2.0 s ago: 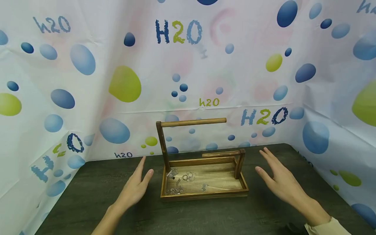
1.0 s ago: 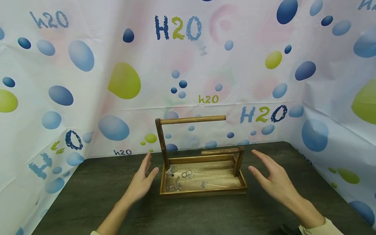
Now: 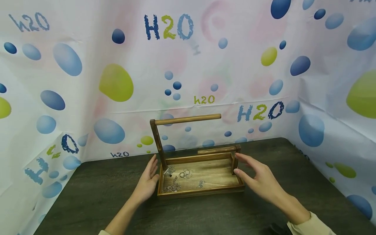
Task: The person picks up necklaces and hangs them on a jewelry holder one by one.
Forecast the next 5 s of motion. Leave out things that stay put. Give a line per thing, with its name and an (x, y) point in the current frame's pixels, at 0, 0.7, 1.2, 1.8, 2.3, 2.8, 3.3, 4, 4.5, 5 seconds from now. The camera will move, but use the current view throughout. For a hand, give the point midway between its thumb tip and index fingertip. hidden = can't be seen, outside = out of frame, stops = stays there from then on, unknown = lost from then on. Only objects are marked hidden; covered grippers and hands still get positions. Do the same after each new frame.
right hand: (236, 163) (227, 164) (220, 165) (211, 170) (207, 174) (205, 183) (205, 187) (204, 186) (199, 187) (197, 188)

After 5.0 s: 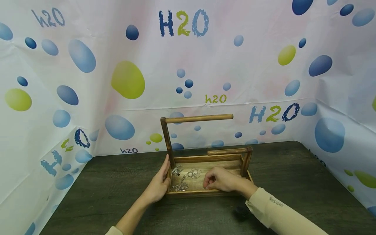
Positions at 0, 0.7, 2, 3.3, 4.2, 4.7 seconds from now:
thin silver pendant necklace: hidden hidden hidden (198, 186) (188, 178) (183, 176)
right hand: (205, 189) (205, 189) (208, 188) (194, 183) (187, 169) (183, 165)

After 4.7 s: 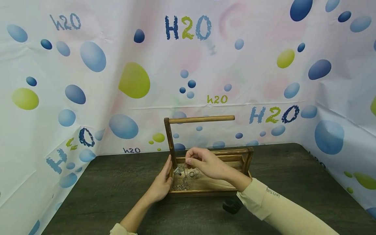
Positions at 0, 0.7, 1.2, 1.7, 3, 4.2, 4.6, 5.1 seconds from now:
thin silver pendant necklace: (186, 173) (181, 168) (177, 163) (177, 157) (183, 146) (196, 140) (204, 139) (209, 139)
right hand: (186, 163) (178, 152) (175, 148) (171, 141) (175, 120) (193, 114) (200, 113) (206, 113)

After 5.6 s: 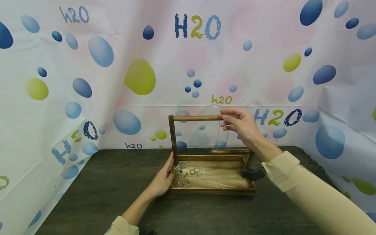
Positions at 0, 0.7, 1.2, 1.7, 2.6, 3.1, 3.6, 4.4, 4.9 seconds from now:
thin silver pendant necklace: (221, 138) (233, 136) (241, 133) (242, 132) (228, 130) (226, 129) (215, 129) (203, 131) (195, 131)
right hand: (221, 113) (234, 112) (242, 111) (243, 109) (229, 109) (224, 108) (217, 108) (204, 109) (196, 108)

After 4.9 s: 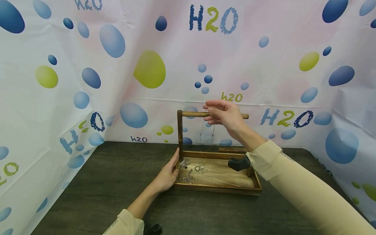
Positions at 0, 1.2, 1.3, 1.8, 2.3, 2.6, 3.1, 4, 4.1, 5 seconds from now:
thin silver pendant necklace: (206, 129) (194, 132) (194, 132) (188, 138) stops
right hand: (207, 105) (189, 108) (188, 109) (185, 115) (187, 119) (189, 122) (184, 139) (179, 170) (179, 172) (182, 180)

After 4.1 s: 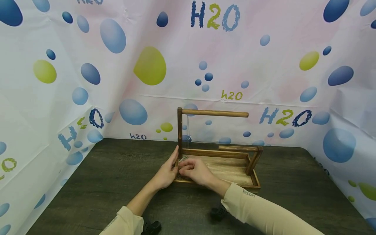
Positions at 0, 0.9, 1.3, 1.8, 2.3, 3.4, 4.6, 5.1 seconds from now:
chunky silver chain necklace: hidden hidden hidden hidden hidden (182, 175) (182, 167) (183, 159)
right hand: (179, 170) (181, 178) (181, 179) (180, 179) (180, 178) (180, 170) (178, 151) (180, 142)

